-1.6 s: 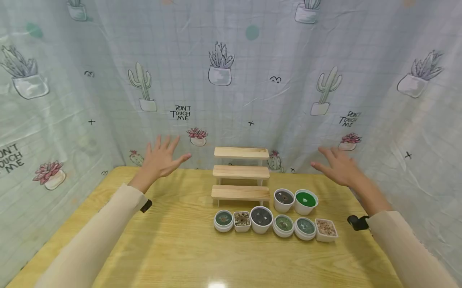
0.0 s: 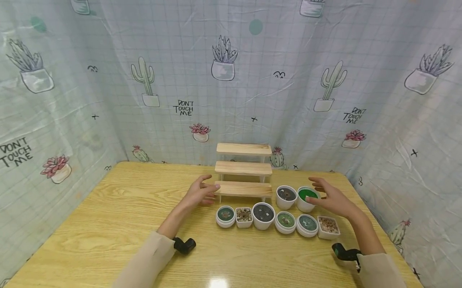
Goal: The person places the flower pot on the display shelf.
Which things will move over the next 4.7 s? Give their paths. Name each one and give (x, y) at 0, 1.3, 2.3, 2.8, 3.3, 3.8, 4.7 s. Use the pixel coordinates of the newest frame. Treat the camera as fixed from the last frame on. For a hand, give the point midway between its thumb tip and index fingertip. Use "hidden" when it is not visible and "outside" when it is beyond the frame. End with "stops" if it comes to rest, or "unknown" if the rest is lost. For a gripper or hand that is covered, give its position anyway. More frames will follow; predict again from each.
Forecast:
white round pot with bright green top: (308, 198) (308, 199) (312, 193) (312, 188) (308, 183) (299, 177) (281, 164)
right hand: (307, 188) (306, 195) (310, 189) (310, 183) (306, 178) (297, 172) (279, 159)

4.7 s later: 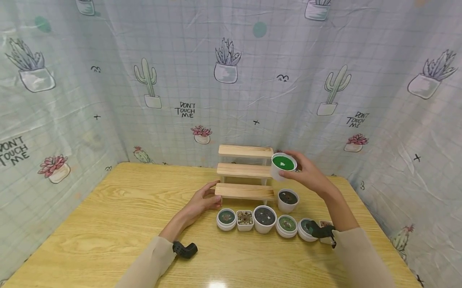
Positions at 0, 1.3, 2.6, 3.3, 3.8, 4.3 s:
white round pot with bright green top: (283, 166) (266, 152) (250, 144) (244, 142) (239, 142) (236, 141)
right hand: (281, 162) (264, 147) (251, 140) (244, 138) (239, 138) (235, 137)

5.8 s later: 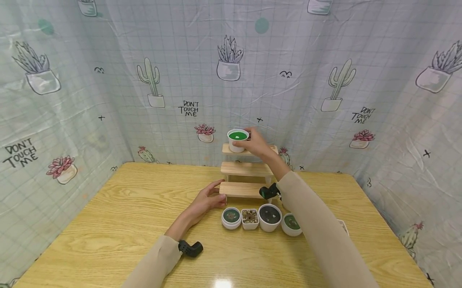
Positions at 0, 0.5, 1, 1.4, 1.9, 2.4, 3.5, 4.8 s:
right hand: (237, 136) (238, 137) (248, 138) (261, 142) (289, 156) (302, 173) (294, 189) (290, 197)

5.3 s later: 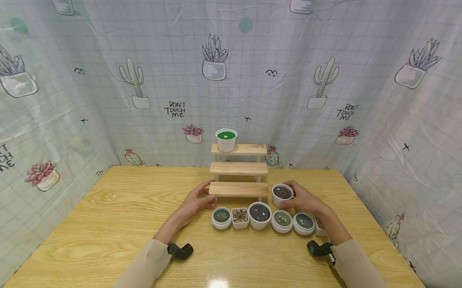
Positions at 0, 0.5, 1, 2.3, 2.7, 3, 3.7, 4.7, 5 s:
white round pot with dark gray-brown top: (282, 195) (285, 192) (288, 188) (290, 176) (291, 174) (289, 172) (282, 162) (270, 148) (266, 144)
right hand: (279, 195) (282, 192) (285, 187) (288, 175) (288, 173) (287, 171) (279, 161) (267, 146) (263, 142)

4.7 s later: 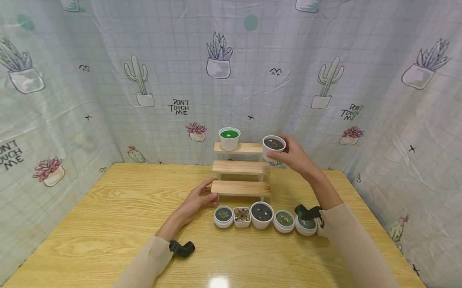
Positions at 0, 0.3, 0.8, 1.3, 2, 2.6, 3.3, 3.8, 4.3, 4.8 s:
white round pot with dark gray-brown top: (274, 147) (270, 144) (263, 140) (259, 137) (255, 138) stops
right hand: (271, 145) (267, 141) (260, 137) (256, 134) (253, 136) (252, 137) (253, 139) (256, 139) (265, 146) (283, 165)

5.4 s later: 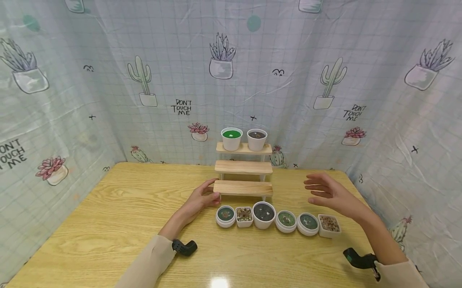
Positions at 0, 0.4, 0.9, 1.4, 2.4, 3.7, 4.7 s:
right hand: (307, 187) (317, 197) (322, 203) (329, 211) (330, 222) (327, 225) (332, 220)

